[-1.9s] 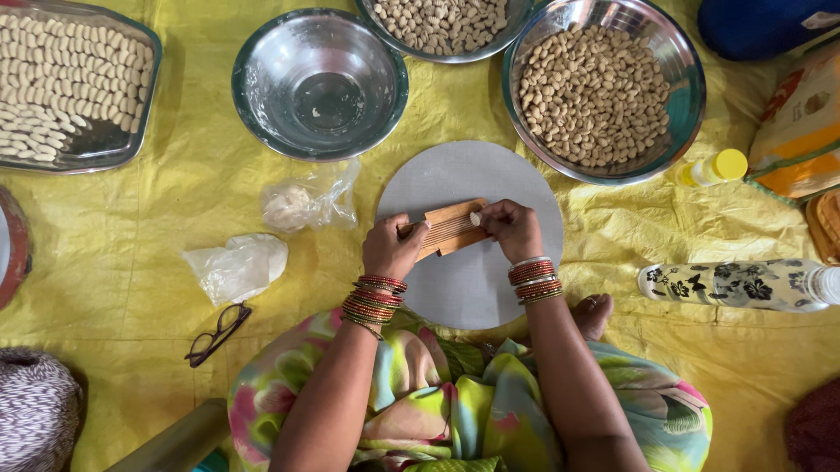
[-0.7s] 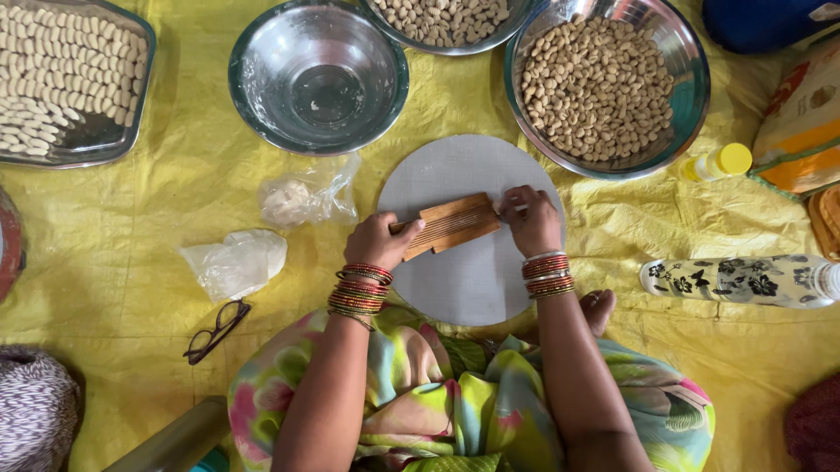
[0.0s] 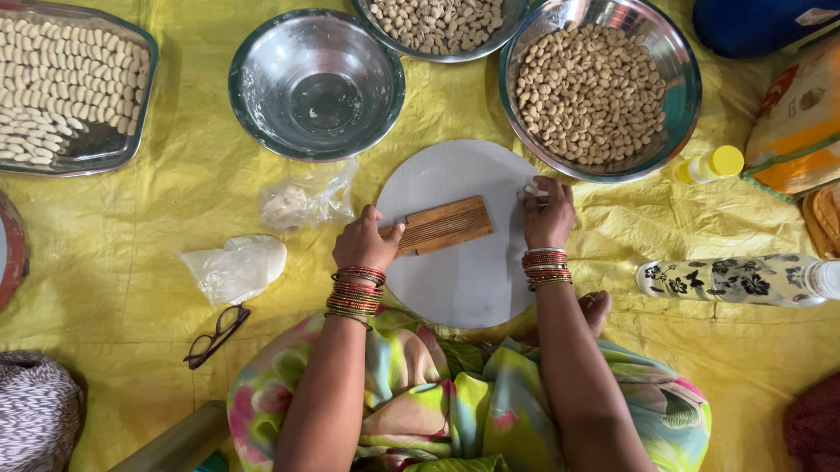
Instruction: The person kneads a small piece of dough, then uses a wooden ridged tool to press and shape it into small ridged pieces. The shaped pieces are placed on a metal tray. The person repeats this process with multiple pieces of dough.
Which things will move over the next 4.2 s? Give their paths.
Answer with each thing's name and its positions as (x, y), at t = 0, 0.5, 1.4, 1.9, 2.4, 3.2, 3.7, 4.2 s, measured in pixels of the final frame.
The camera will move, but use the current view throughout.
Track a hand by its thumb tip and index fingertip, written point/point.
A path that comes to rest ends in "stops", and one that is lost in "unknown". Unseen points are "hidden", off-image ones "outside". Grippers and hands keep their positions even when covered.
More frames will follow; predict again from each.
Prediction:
lump of dough: hidden (419, 235) (433, 245) (433, 243) (433, 248) (408, 256) (411, 260) hidden
small dough piece: hidden hidden hidden hidden (504, 190) (488, 203) (481, 202) hidden
left hand: (404, 225)/(381, 218) (407, 200)/(426, 195) (431, 209)/(442, 246) (439, 213)/(439, 244) (440, 224)/(443, 243) (414, 202)/(416, 225) (428, 210)/(415, 238) (438, 221)/(429, 235)
right hand: (531, 195)/(537, 178) (425, 253)/(420, 210) (444, 229)/(440, 220) (450, 221)/(447, 211) (505, 200)/(500, 183) (489, 201)/(488, 195) (486, 197)/(482, 206) (486, 206)/(481, 196)

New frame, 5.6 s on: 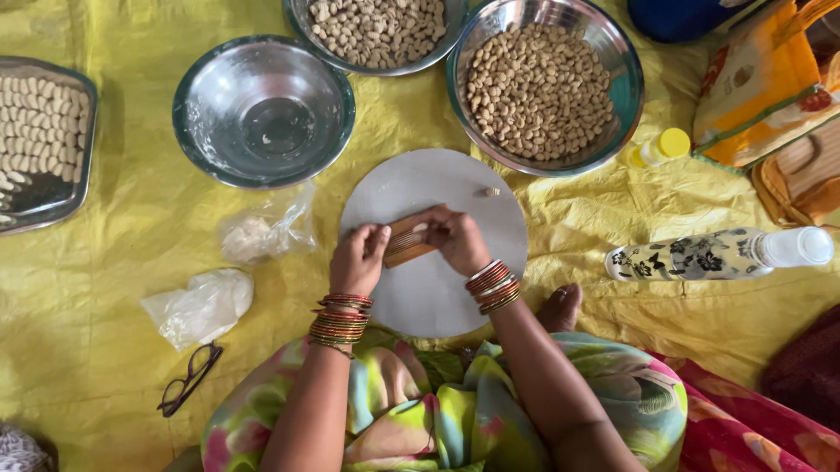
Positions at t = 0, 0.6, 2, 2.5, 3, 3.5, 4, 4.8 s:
lump of dough: hidden (386, 268) (358, 257) hidden hidden hidden (371, 273) hidden
small dough piece: hidden hidden (458, 199) (460, 198) (450, 203) (444, 208) (444, 207) (431, 215)
left hand: (387, 232)/(381, 232) (398, 235)/(403, 243) (356, 225)/(354, 230) (363, 212)/(356, 240) (365, 267)/(345, 234) (384, 237)/(357, 221) (387, 225)/(365, 249) (384, 228)/(362, 251)
right hand: (419, 232)/(411, 221) (408, 241)/(402, 230) (457, 206)/(453, 193) (461, 194)/(456, 201) (449, 202)/(442, 202) (446, 209)/(442, 203) (450, 203)/(444, 202) (434, 211)/(429, 208)

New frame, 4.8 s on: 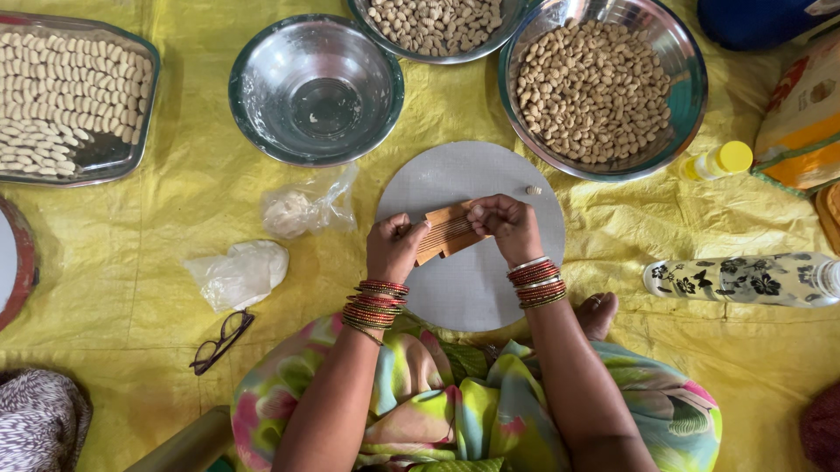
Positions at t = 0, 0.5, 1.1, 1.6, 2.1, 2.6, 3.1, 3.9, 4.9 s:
small dough piece: (472, 214) (457, 227) (453, 227) (459, 225) (465, 223) (470, 222) (472, 222) (486, 218) (477, 219)
right hand: (476, 210)/(471, 206) (460, 227)/(455, 219) (458, 228)/(454, 219) (464, 226)/(460, 218) (472, 225)/(467, 216) (477, 224)/(475, 215) (483, 221)/(479, 217) (498, 216)/(490, 209) (493, 220)/(480, 213)

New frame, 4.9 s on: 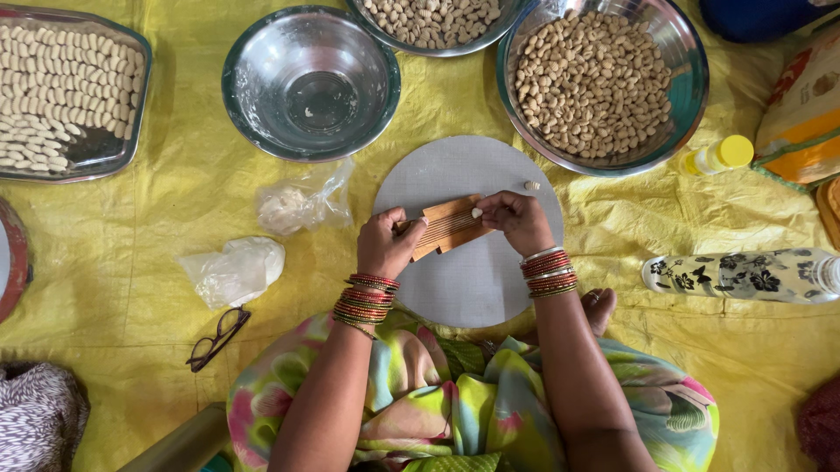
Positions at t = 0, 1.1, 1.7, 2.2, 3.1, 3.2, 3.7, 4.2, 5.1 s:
small dough piece: (476, 212) (471, 215) (456, 226) (465, 222) (469, 227) (470, 227) (482, 215) (477, 219) (457, 226)
right hand: (492, 214)/(479, 206) (476, 214)/(470, 205) (460, 226)/(459, 216) (473, 221)/(468, 213) (474, 227)/(473, 215) (475, 227)/(472, 217) (487, 216)/(481, 208) (482, 216)/(478, 212) (462, 228)/(461, 218)

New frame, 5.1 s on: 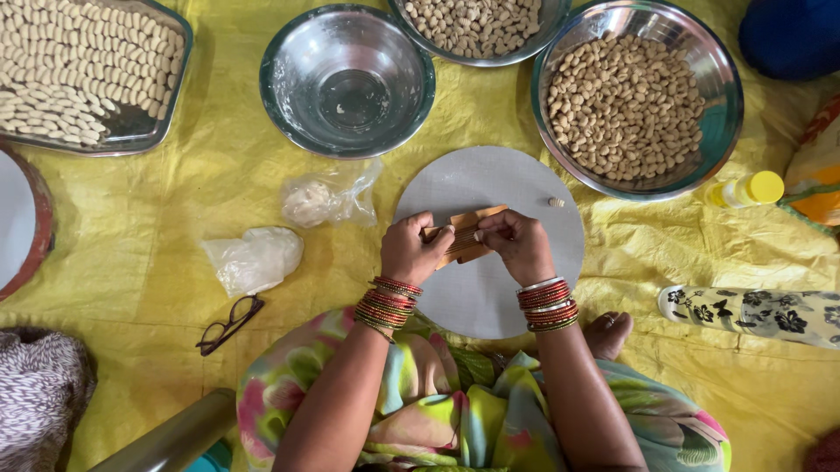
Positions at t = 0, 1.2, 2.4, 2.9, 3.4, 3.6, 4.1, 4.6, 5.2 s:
ridged wooden board: (463, 236) (482, 240) (479, 234) (476, 237) (468, 235) stops
lump of dough: hidden hidden hidden hidden (434, 250) (439, 245) (447, 254) (448, 263) hidden
small dough piece: (479, 235) (494, 230) hidden hidden (564, 215) stops
left hand: (451, 228)/(425, 240) (452, 230)/(423, 248) (444, 223)/(420, 244) (423, 233)/(398, 239) (446, 213)/(448, 211) (439, 210)/(451, 204) (454, 215)/(473, 223) (464, 227)/(459, 257) (447, 232)/(436, 209)
right hand: (482, 237)/(482, 227) (502, 231)/(501, 226) (499, 226)/(511, 219) (573, 210)/(571, 209) (483, 247)/(480, 213) (448, 266)/(447, 221) (455, 257)/(452, 237) (473, 243)/(465, 235) (541, 214)/(546, 195)

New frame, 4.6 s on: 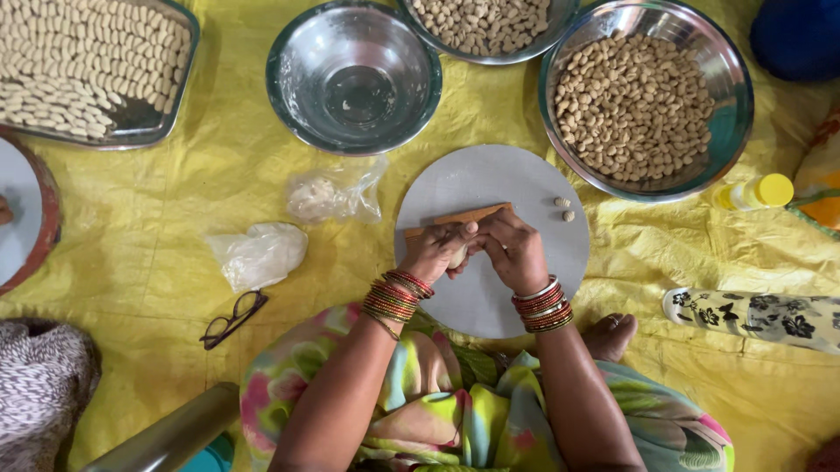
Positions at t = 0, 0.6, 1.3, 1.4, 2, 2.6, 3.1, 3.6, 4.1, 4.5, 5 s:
lump of dough: (457, 258) hidden hidden hidden (454, 265) (446, 257) (439, 251) (434, 251) (455, 223) (449, 235) (436, 235)
small dough piece: hidden hidden (540, 209) (538, 210) (480, 231) (499, 222) (514, 215) (513, 219) stops
left hand: (474, 223)/(467, 253) (456, 228)/(446, 205) (451, 208)/(451, 231) (456, 212)/(454, 233) (468, 218)/(472, 240) (464, 228)/(461, 240) (444, 223)/(439, 216) (439, 220)/(448, 222) (471, 231)/(465, 218) (454, 212)/(452, 223) (437, 215)/(445, 220)
right hand: (483, 239)/(474, 231) (550, 213)/(556, 194) (544, 207)/(542, 204) (544, 205)/(540, 205) (481, 238)/(476, 227) (484, 233)/(485, 223) (515, 216)/(513, 207) (513, 219)/(506, 208) stops

